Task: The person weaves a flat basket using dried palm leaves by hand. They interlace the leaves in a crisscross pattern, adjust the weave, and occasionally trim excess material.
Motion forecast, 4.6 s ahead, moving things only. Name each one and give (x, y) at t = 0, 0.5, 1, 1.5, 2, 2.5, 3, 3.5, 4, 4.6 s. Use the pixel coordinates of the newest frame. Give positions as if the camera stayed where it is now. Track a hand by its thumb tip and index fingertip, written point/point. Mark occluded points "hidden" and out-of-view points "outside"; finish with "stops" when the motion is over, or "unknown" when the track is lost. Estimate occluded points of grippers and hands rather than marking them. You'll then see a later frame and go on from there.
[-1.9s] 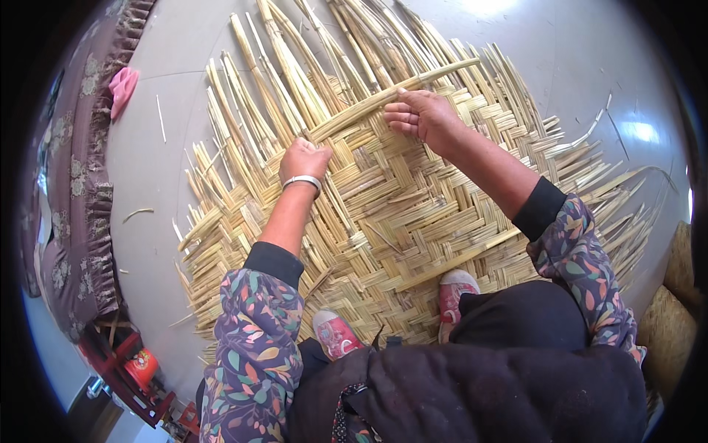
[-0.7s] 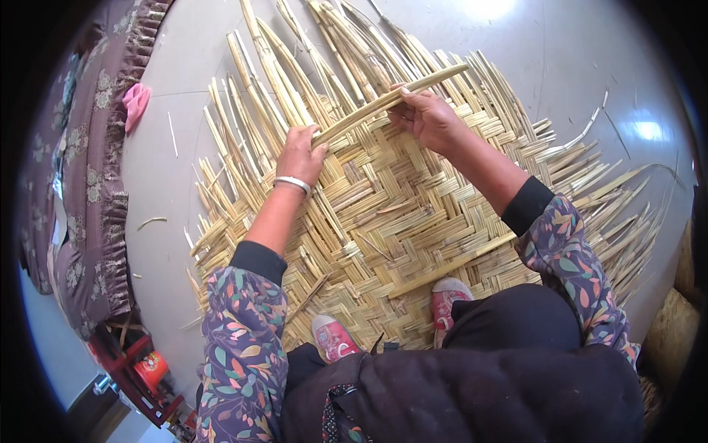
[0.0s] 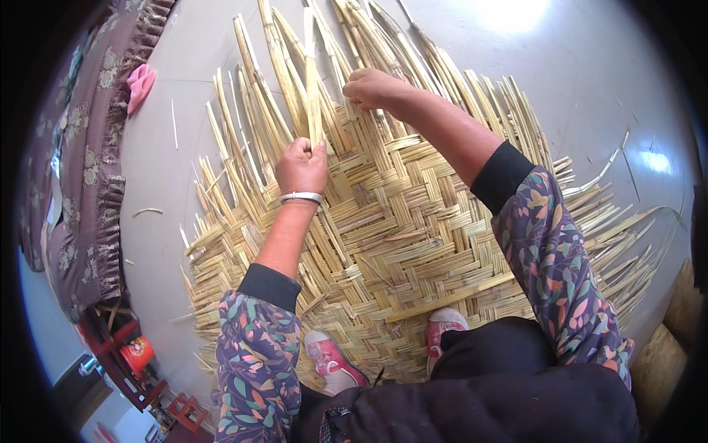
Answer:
flat dried palm leaf strip: (313, 94) (298, 93) (280, 95) (300, 94) (374, 77) (418, 111) (421, 122) (423, 118) (405, 98) (362, 87)
left hand: (323, 144)/(314, 155) (314, 143)/(308, 159) (309, 141)/(306, 156) (318, 138)/(314, 151) (332, 143)/(330, 149) (323, 157)/(316, 138) (330, 177)/(323, 158) (370, 154)/(364, 126) (385, 127)/(372, 132) (370, 120)/(359, 130)
right hand: (343, 94)/(347, 96) (322, 99)/(332, 97) (309, 107)/(320, 101) (326, 121)/(331, 111) (348, 101)/(347, 95) (388, 127)/(383, 119) (390, 138)/(387, 127) (448, 105)/(436, 109) (419, 78)/(414, 91) (393, 88)/(396, 88)

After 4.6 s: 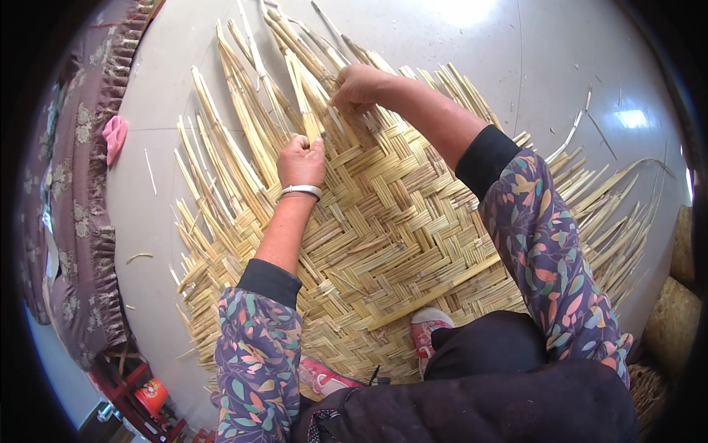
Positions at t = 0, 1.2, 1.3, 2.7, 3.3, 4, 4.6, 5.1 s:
flat dried palm leaf strip: (306, 111) (302, 112) (302, 112) (376, 109) (381, 120) (394, 111) (395, 98) (358, 85)
left hand: (319, 141)/(311, 153) (318, 139)/(314, 152) (318, 138)/(315, 151) (337, 137)/(332, 149) (341, 146)/(329, 144) (383, 129)/(377, 107) (390, 111)/(377, 118) (371, 105)/(369, 115)
right hand: (334, 106)/(338, 105) (330, 116)/(334, 109) (331, 116)/(334, 109) (377, 98)/(374, 92) (389, 113)/(383, 108) (409, 109)/(401, 90) (389, 55)/(390, 69) (362, 75)/(368, 78)

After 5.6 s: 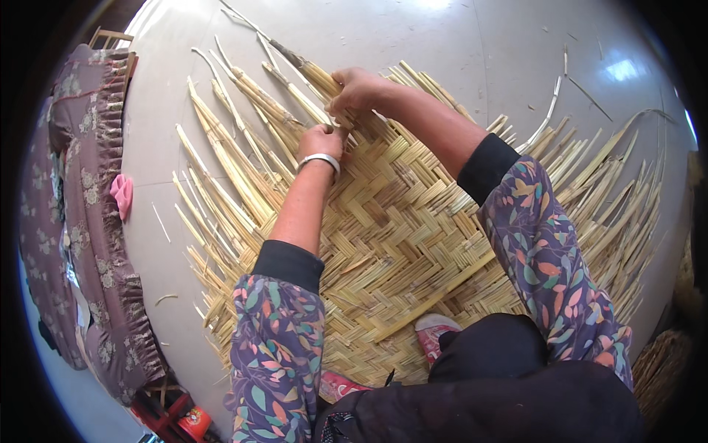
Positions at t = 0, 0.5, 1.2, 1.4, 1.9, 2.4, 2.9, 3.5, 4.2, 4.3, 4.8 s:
flat dried palm leaf strip: (320, 115) (359, 146) hidden hidden hidden hidden hidden hidden hidden hidden hidden
long palm leaf strip with tapered tip: (485, 259) (485, 259) (485, 259) (481, 258) (401, 204) (319, 207) (322, 134) (303, 158) (292, 162) (290, 162) (282, 165)
left hand: (345, 127)/(340, 136) (361, 162)/(342, 144) (363, 225)/(358, 213) (405, 290)/(404, 283) (313, 255)/(334, 250) (225, 265)/(228, 254) (225, 207)/(232, 204) (250, 168)/(237, 171) (242, 169)/(240, 167) (232, 168)/(232, 167) (200, 152)/(210, 145)
right hand: (329, 112)/(328, 96) (353, 117)/(354, 114) (433, 298)/(411, 281) (439, 299)/(433, 293) (357, 245)/(342, 240) (338, 193)/(372, 189) (308, 149)/(314, 146) (291, 163)/(292, 163) (281, 162)/(281, 163) (281, 161)/(282, 161) (272, 169)/(273, 171)

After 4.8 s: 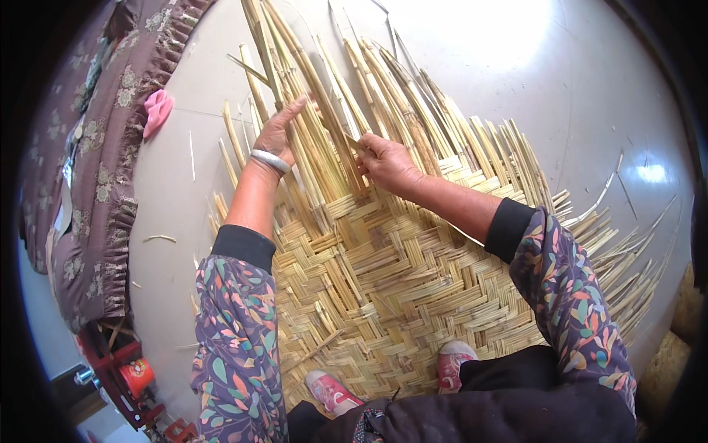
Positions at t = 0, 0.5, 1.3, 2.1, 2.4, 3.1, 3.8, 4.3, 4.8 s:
long palm leaf strip with tapered tip: (371, 153) (372, 162) (363, 181) (351, 188) stops
left hand: (297, 98)/(306, 97) (248, 183)/(242, 180) (274, 216)/(271, 212) (260, 229)/(259, 228) (276, 218)/(275, 216) (273, 218)/(276, 218) (268, 222)/(269, 222) (263, 215)/(258, 201) (267, 202)/(259, 205)
right hand: (358, 152)/(357, 154) (373, 160)/(383, 162) (331, 191)/(341, 187) (298, 220)/(306, 206) (295, 223)/(305, 209) (298, 221)/(309, 209) (297, 220)/(306, 207) (292, 213)/(304, 205) (290, 208)/(298, 204)

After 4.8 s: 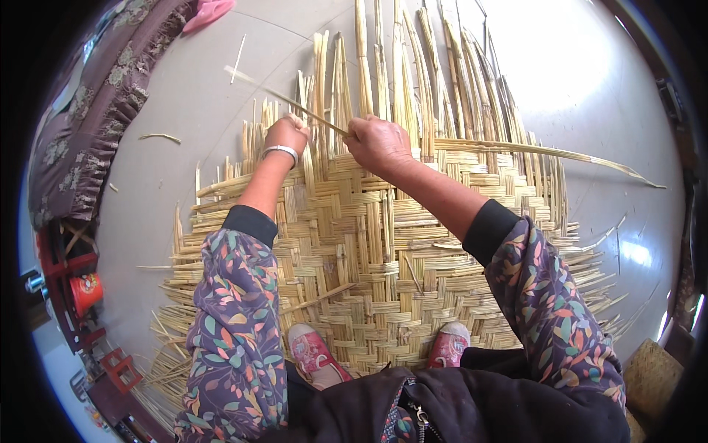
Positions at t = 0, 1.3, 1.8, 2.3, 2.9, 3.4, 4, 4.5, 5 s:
left hand: (310, 129)/(300, 129) (342, 127)/(331, 122) (348, 128)/(337, 121) (348, 126)/(338, 117) (336, 116)/(334, 105) (265, 137)/(269, 132) (278, 145)/(272, 144) (288, 141)/(281, 143) (294, 142)/(289, 142)
right hand: (350, 138)/(358, 139) (362, 130)/(369, 131) (362, 130)/(368, 133) (360, 132)/(369, 133) (356, 138)/(359, 132) stops

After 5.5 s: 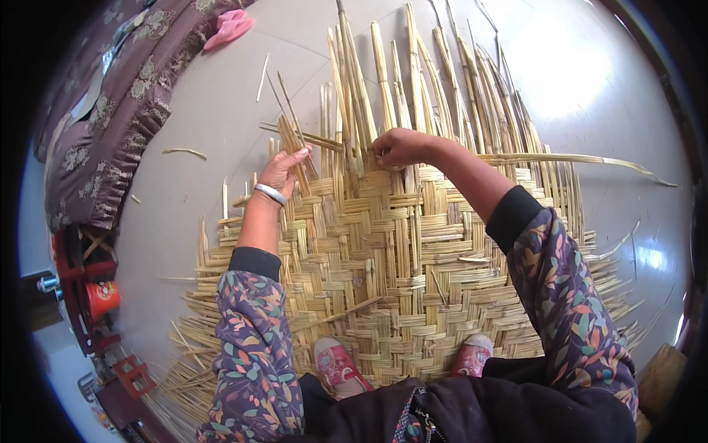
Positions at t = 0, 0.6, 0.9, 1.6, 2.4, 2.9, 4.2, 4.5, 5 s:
long palm leaf strip with tapered tip: (456, 159) (445, 159) (449, 158) (455, 157) (476, 159) (476, 159) (474, 155) (475, 155) (498, 152)
left hand: (301, 151)/(307, 146) (283, 165)/(280, 159) (289, 177)/(286, 171) (286, 189)/(267, 185) (350, 188)/(333, 165) (345, 190)/(336, 164) (339, 190)/(329, 167) stops
right hand: (384, 164)/(381, 164) (386, 164)/(380, 161) (391, 163)/(380, 156) (394, 182)/(378, 168) (485, 156)/(495, 156) (463, 156)/(475, 159) (455, 161)/(462, 158) (459, 159)/(474, 159) (494, 157)/(504, 155)

